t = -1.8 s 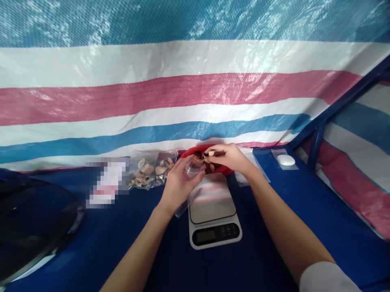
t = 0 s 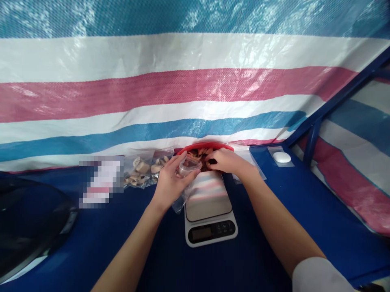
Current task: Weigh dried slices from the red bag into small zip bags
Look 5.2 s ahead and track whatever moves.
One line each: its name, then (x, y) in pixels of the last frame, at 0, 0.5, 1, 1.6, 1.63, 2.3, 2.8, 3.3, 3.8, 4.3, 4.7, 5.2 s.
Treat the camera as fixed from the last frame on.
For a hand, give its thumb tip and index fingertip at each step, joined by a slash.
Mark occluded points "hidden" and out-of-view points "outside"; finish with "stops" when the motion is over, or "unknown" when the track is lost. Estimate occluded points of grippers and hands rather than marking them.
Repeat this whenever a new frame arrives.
left hand: (198, 170)/(190, 152) (198, 170)/(191, 153) (199, 171)/(193, 154) (202, 173)/(195, 155) (202, 174)/(196, 154) (203, 177)/(198, 156) (199, 172)/(192, 153) (198, 172)/(191, 153) (198, 172)/(193, 154) (202, 174)/(199, 159) (202, 175)/(194, 152) (196, 170)/(188, 153)
right hand: (209, 165)/(205, 165) (208, 162)/(204, 161) (210, 160)/(206, 160) (202, 159)/(197, 158) (200, 160)/(195, 159) (198, 170)/(190, 167) (208, 159)/(206, 160) (206, 161)/(205, 162) (206, 157)/(201, 157) (196, 166)/(189, 165) (193, 169)/(186, 168) (202, 160)/(194, 156)

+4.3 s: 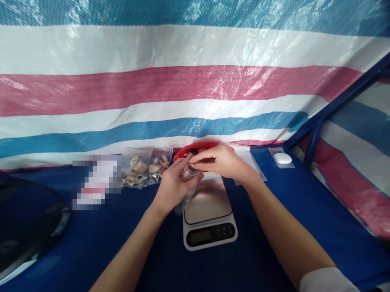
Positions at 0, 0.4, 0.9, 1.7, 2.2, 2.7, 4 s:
clear zip bag: (187, 182) (187, 182) (183, 176) (176, 181) (176, 181) (176, 182) (182, 185)
left hand: (202, 174)/(199, 159) (202, 176)/(194, 152) (196, 170)/(188, 152) (189, 168)/(182, 152) (190, 169)/(183, 152) (192, 170)/(183, 153) (199, 174)/(198, 160)
right hand: (196, 166)/(188, 164) (193, 169)/(185, 168) (202, 159)/(194, 156) (200, 165)/(197, 163) (202, 164)/(201, 163) (202, 163)/(202, 163) (190, 167)/(187, 168)

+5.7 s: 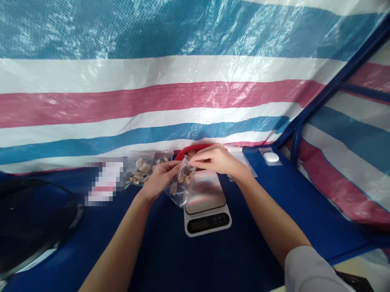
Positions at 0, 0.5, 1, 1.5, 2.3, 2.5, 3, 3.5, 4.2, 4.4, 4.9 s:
clear zip bag: (182, 180) (180, 172) (183, 170) (185, 172) (188, 174) (187, 175) (197, 173) (206, 179) stops
left hand: (186, 164)/(189, 164) (180, 157)/(179, 160) (178, 156)/(177, 159) (185, 167)/(187, 158) (195, 172)/(193, 161) (196, 171)/(193, 160) (195, 178)/(191, 159) (201, 192)/(198, 176) (177, 193)/(177, 181) (177, 199)/(176, 184) (179, 200)/(177, 184)
right hand: (191, 164)/(190, 169) (191, 168)/(189, 172) (192, 163)/(189, 161) (194, 160)/(196, 168) (196, 158)/(197, 163) (192, 164)/(191, 166) (204, 165)/(202, 163) (222, 171)/(221, 165) (233, 174)/(230, 170) (231, 184)/(227, 175) unknown

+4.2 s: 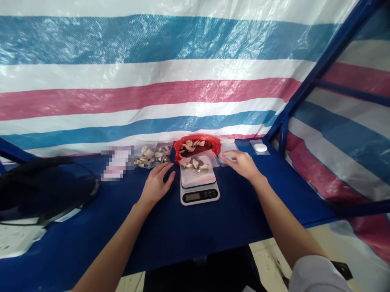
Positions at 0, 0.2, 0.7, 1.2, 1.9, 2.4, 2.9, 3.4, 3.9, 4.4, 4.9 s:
left hand: (174, 172)/(175, 164) (175, 178)/(174, 168) (176, 181)/(176, 168) (176, 181)/(175, 169) (179, 172)/(181, 163) (188, 170)/(192, 161) (190, 171)/(192, 163) (202, 144)/(204, 143) (197, 146)/(196, 148) (196, 149)/(195, 152) (191, 153)/(190, 156)
right hand: (223, 159)/(221, 156) (222, 169)/(219, 162) unknown

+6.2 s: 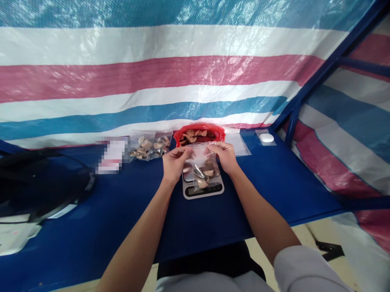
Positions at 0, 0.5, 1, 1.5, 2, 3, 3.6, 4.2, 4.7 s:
left hand: (192, 149)/(191, 151) (194, 150)/(193, 152) (192, 149)/(190, 151) (189, 149)/(187, 153) (195, 146)/(193, 147) (196, 150)/(195, 152) (199, 151)/(198, 153) (201, 152)/(199, 152) (197, 150)/(197, 152)

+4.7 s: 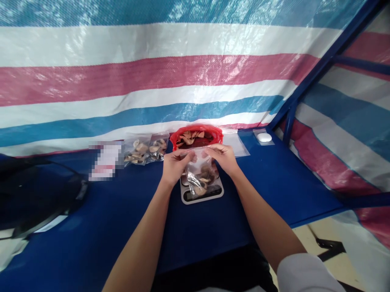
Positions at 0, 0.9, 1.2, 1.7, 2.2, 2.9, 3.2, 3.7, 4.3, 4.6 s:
clear zip bag: (200, 172) (201, 170) (199, 169) (199, 168) (197, 165) (177, 148) (152, 138) (152, 148) (154, 145) (154, 145)
left hand: (195, 153)/(194, 154) (195, 150)/(194, 150) (192, 149)/(191, 151) (192, 149)/(191, 151) (187, 146)/(189, 149) (151, 147)/(154, 143) (132, 145)/(136, 142) (137, 152)/(141, 147) stops
right hand: (204, 150)/(203, 152) (201, 150)/(201, 152) (204, 147)/(203, 151) (205, 147)/(205, 151) (205, 147)/(203, 149) (180, 139)/(180, 140) (158, 130)/(157, 130) (159, 136)/(160, 127) (147, 157)/(145, 148) (147, 157)/(145, 150)

